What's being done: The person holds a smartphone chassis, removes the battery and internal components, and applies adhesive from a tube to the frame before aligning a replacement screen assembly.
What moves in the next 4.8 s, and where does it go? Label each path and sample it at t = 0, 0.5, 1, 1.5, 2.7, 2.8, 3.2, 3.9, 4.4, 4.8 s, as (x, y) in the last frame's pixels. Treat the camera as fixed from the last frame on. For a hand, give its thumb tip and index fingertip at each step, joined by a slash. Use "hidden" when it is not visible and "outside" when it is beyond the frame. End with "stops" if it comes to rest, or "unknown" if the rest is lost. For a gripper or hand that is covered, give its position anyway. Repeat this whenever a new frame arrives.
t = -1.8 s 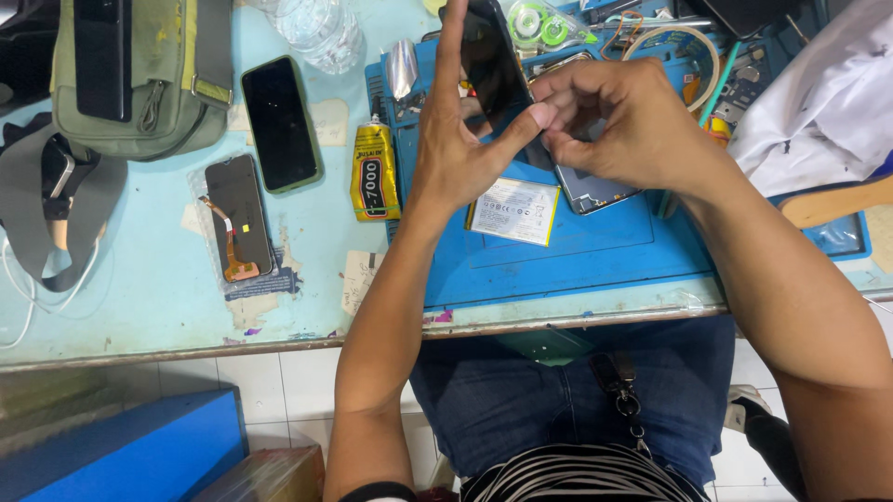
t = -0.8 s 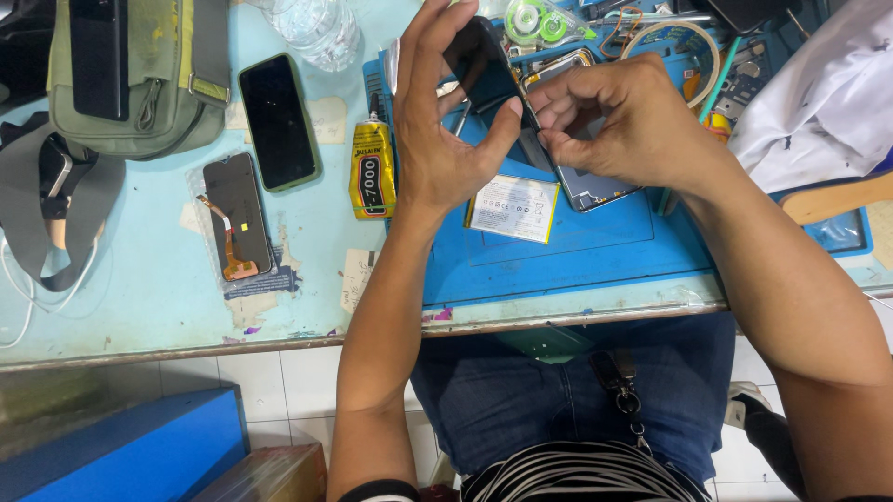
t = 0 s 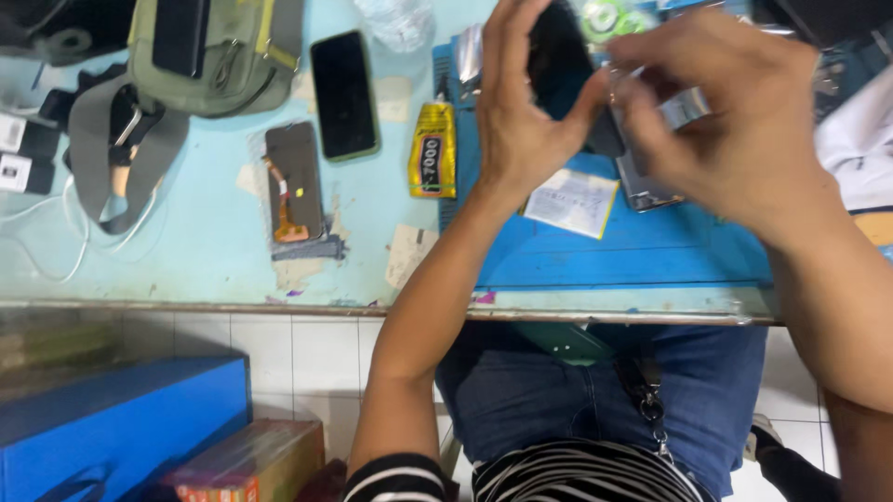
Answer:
black smartphone chassis with screen: (569, 72) (579, 75) (567, 82) (575, 88) (586, 80) (580, 81) (587, 70) (577, 69) (559, 73) (542, 58)
yellow adhesive tube: (433, 149) (553, 97) (744, 15) (689, 49) outside (727, 10) (662, 47) (673, 40) (660, 56) (626, 101)
left hand: (600, 76)/(543, 1) (613, 77)/(559, 1) (605, 82)/(589, 18) (601, 60)/(586, 57) (570, 76)/outside (568, 77)/outside (569, 73)/outside (569, 71)/outside (552, 65)/outside (544, 60)/outside
right hand: (603, 113)/(588, 69) (408, 141)/(391, 106) (700, 29)/outside (658, 77)/(672, 34) (737, 18)/outside (681, 31)/outside (628, 56)/(647, 38) (645, 48)/(653, 34) (617, 75)/(656, 58) (593, 116)/(638, 100)

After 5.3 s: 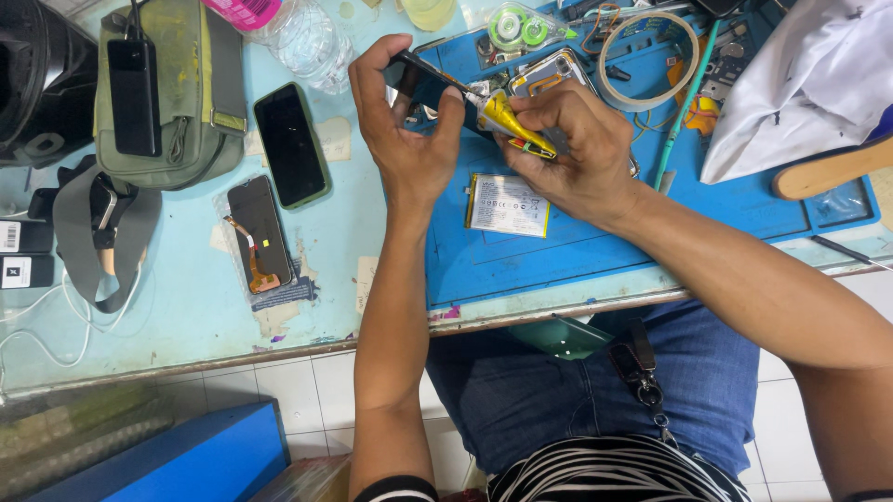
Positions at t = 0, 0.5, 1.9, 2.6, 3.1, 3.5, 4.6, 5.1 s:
black smartphone chassis with screen: (448, 92) (443, 91) (444, 94) (438, 100) (445, 99) (445, 98) (458, 96) (467, 105)
yellow adhesive tube: (513, 125) (514, 126) (513, 127) (530, 128) (553, 126) (574, 124) (666, 53) (666, 53)
white patterned cloth: (804, 86) (804, 86) (804, 86) (804, 86) (804, 86) (804, 86) (804, 86) (816, 52)
left hand: (451, 91)/(407, 42) (445, 90)/(400, 41) (440, 87)/(406, 45) (422, 83)/(392, 49) (422, 82)/(391, 48) (421, 81)/(389, 48) (436, 78)/(400, 40) (441, 68)/(416, 50)
right hand: (503, 140)/(534, 122) (504, 142)/(534, 124) (507, 147)/(532, 125) (530, 141)/(552, 123) (550, 137)/(581, 124) (573, 137)/(606, 115) (489, 140)/(504, 100) (750, 156)/(744, 144)

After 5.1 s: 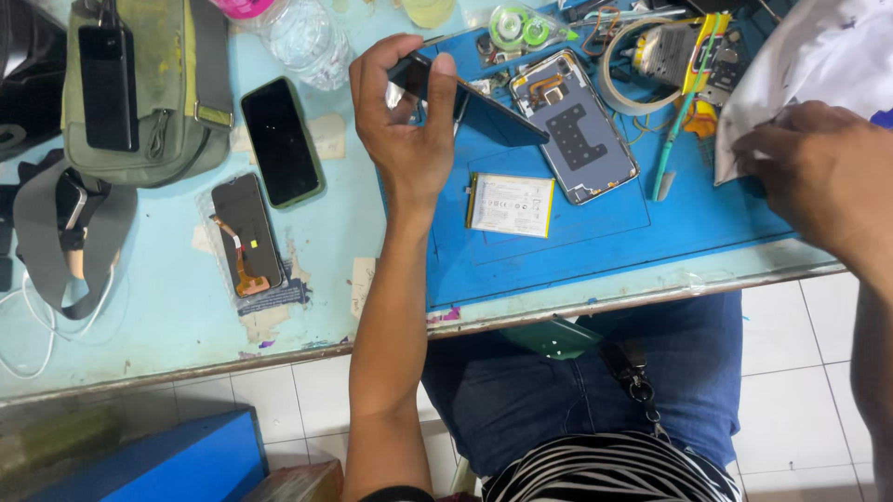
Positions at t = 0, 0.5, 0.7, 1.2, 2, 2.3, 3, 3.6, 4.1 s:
black smartphone chassis with screen: (472, 103) (481, 106) (483, 109) (476, 107) (468, 104) (471, 102) (475, 99) (469, 73) (509, 87)
white patterned cloth: (816, 59) (871, 33) (767, 51) (755, 59) (766, 68) (800, 48) stops
left hand: (447, 64)/(420, 45) (462, 67)/(437, 44) (470, 70)/(447, 46) (460, 66)/(438, 43) (438, 61)/(416, 42) (445, 61)/(422, 41) (443, 63)/(419, 41) (495, 94)/(458, 39) (522, 114)/(496, 78)
right hand: (746, 159)/(740, 147) (685, 32)/(689, 34) (514, 93)/(515, 78) (506, 113)/(520, 101) (686, 101)/(690, 79) (691, 44)/outside (511, 140)/(540, 121) (520, 134)/(546, 113) (530, 114)/(563, 103)

